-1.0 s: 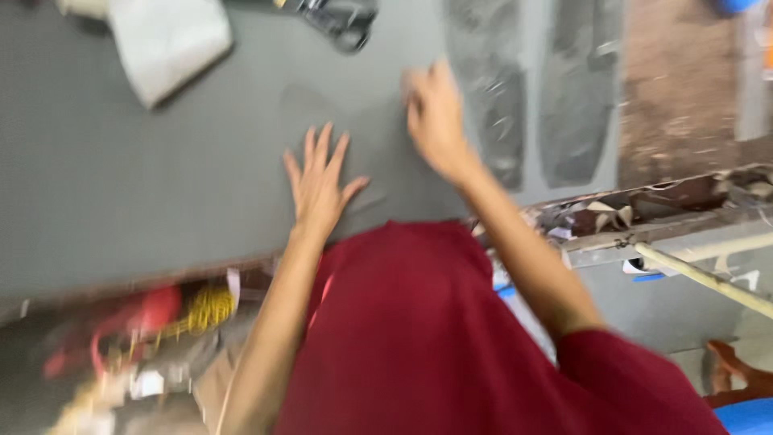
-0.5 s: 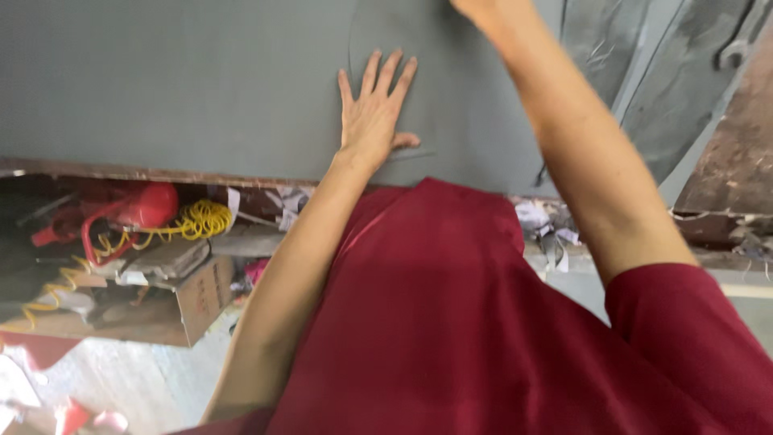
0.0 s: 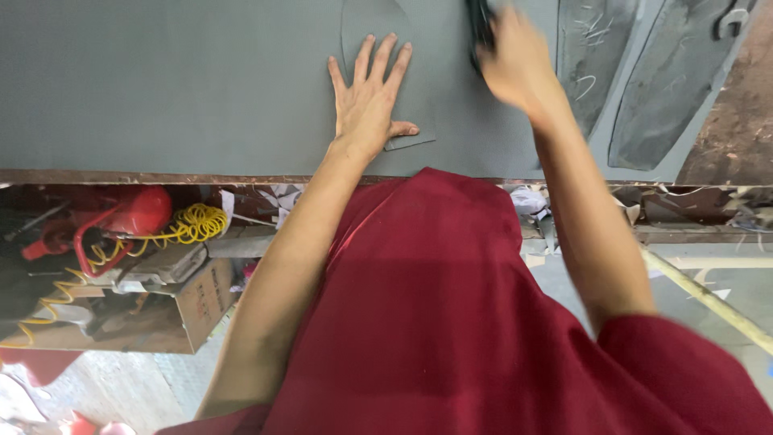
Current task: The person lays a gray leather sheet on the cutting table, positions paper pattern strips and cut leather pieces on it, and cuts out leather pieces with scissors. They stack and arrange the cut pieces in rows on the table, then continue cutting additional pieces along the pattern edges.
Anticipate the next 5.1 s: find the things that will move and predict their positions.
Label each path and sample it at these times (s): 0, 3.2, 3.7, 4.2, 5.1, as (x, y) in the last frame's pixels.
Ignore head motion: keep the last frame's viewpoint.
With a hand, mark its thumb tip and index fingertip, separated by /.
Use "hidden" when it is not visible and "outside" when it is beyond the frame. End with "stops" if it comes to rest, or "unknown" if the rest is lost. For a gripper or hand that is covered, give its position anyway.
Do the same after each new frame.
black-handled scissors: (481, 27) (442, 177) (441, 170) (442, 163) (441, 142)
right hand: (476, 61)/(493, 33) (443, 234)/(441, 222) (443, 224)/(442, 211) (443, 216)/(442, 203) (444, 199)/(443, 187)

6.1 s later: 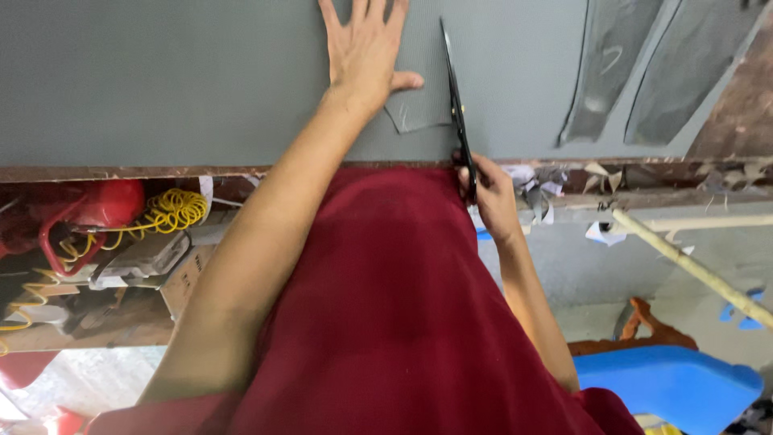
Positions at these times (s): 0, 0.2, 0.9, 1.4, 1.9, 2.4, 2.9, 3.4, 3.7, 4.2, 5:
black-handled scissors: (458, 111) (458, 104) (465, 83) (466, 69) (470, 50) (477, 61) (472, 55) (471, 53) (551, 4) outside outside
left hand: (421, 82)/outside (419, 83)/outside (419, 84)/outside (416, 85)/outside (418, 84)/outside (418, 84)/outside (420, 79)/outside (420, 79)/outside (426, 64)/outside outside (198, 212)/(174, 189)
right hand: (461, 170)/(456, 157) (462, 164)/(457, 151) (476, 147)/(472, 133) (484, 132)/(477, 120) (490, 115)/(484, 104) (498, 125)/(490, 112) (491, 118)/(484, 106) (490, 116)/(484, 105) (547, 78)/(539, 70) (622, 9)/(611, 6) outside

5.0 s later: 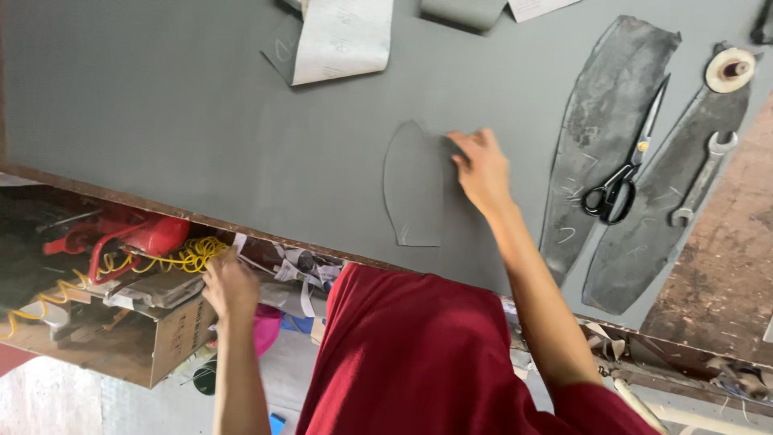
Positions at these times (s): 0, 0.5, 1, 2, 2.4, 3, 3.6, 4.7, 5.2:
small leaf-shaped gray leather piece: (414, 184) (414, 186) (421, 191) (205, 130) (162, 61) stops
narrow pointed white-backed strip: hidden hidden hidden hidden outside outside (342, 176) (491, 153) (492, 152)
wide gray leather strip with white backing: (471, 12) (471, 12) (471, 12) (471, 12) (471, 12) (471, 12) (471, 12) (471, 12) outside
left hand: (241, 268)/(232, 247) (397, 162)/(385, 130) (425, 163)/(416, 135) (219, 90)/(219, 79) outside outside (339, 242)/(374, 227) (491, 145)/(507, 95) (510, 58)/(540, 13)
right hand: (458, 158)/(453, 139) (449, 152)/(445, 145) (569, 263)/(581, 250) (335, 179)/(337, 179) (356, 159)/(357, 140) (353, 139)/(358, 117) (378, 203)/(379, 188) (486, 215)/(503, 208) (485, 239)/(495, 237)

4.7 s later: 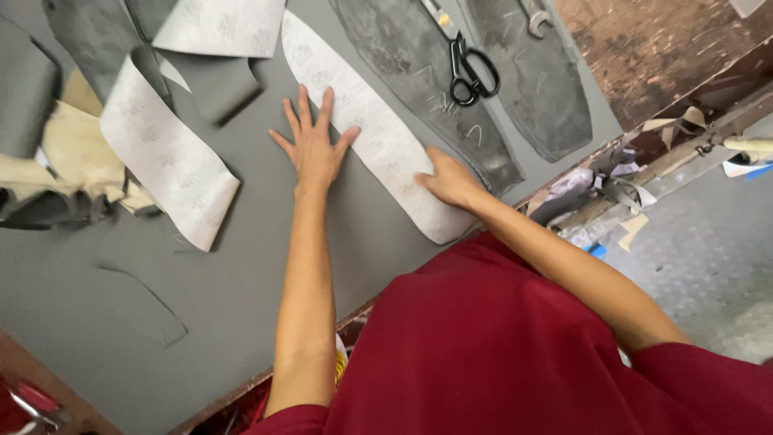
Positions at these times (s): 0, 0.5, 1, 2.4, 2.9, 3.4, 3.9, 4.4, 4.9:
narrow pointed white-backed strip: (374, 130) (371, 129) (377, 142) (383, 159) (394, 176) (395, 165) (364, 123) stops
curved gray leather strip with white backing: (167, 157) (167, 157) (167, 157) (167, 157) (167, 157) (167, 157) (167, 157) (167, 157) (182, 159)
wide gray leather strip with white backing: (217, 42) (207, 49) hidden hidden hidden hidden (190, 37) stops
left hand: (359, 131)/(329, 91) (299, 69)/(275, 26) unknown
right hand: (418, 175)/(426, 154) (434, 193)/(443, 181) (453, 210)/(463, 199) (452, 219)/(459, 199) (458, 221)/(465, 201) (461, 221)/(461, 203) (447, 226)/(428, 185) (441, 203)/(426, 179) (393, 202)/(387, 190)

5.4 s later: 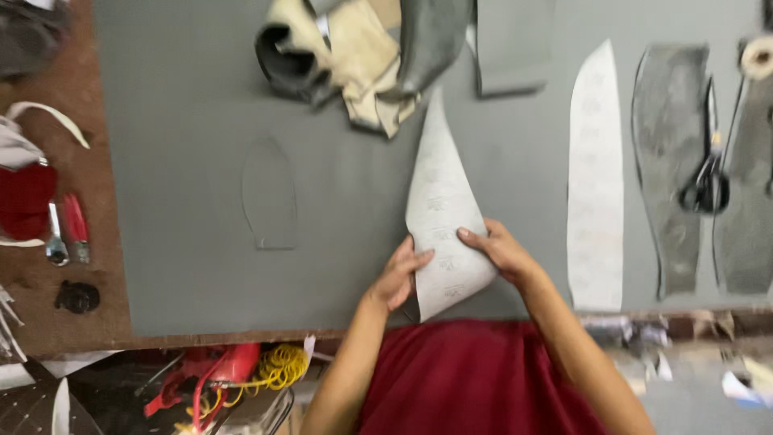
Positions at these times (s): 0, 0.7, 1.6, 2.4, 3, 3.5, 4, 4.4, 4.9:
curved gray leather strip with white backing: (444, 217) (387, 227) (406, 264) (321, 222) (350, 205) (350, 205) (341, 166) (334, 133) (258, 213)
wide gray leather strip with white backing: (513, 42) (513, 42) (513, 42) (513, 42) (502, 52) (446, 249) (388, 225) (383, 221) (255, 170)
left hand: (426, 251)/(429, 232) (301, 184)/(275, 160) (282, 291)/(277, 292) (194, 206)/(154, 189) (423, 302)/(435, 284) (414, 225)/(424, 212) (327, 196)/(282, 165) (326, 158)/(305, 150) (155, 151)/(153, 144)
right hand: (463, 227)/(453, 226) (475, 293)/(479, 287) (508, 248)/(516, 238) (491, 185)/(501, 179) (504, 71)/(523, 65) (451, 290)/(457, 297) (469, 293)/(478, 269) (437, 257)/(452, 230) (351, 230)/(355, 203)

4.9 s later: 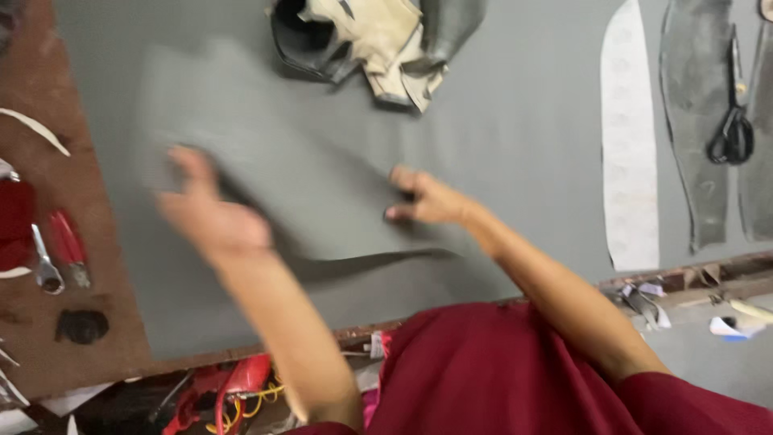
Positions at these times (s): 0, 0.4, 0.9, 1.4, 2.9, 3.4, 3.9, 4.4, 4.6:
curved gray leather strip with white backing: (296, 211) (232, 110) outside hidden hidden hidden hidden hidden hidden
wide gray leather strip with white backing: (290, 163) (261, 62) outside hidden hidden hidden hidden hidden hidden
worn dark notched leather piece: (449, 27) (449, 27) (450, 8) (473, 193) (473, 246) (473, 245) (472, 243) stops
right hand: (390, 220)/(389, 190) (402, 169)/(402, 149) (442, 28)/(444, 35) (536, 260)/(516, 224) (576, 229)/(582, 212) (545, 255)/(557, 222) (545, 243)/(556, 212) (509, 236)/(508, 221) (512, 236)/(511, 223)

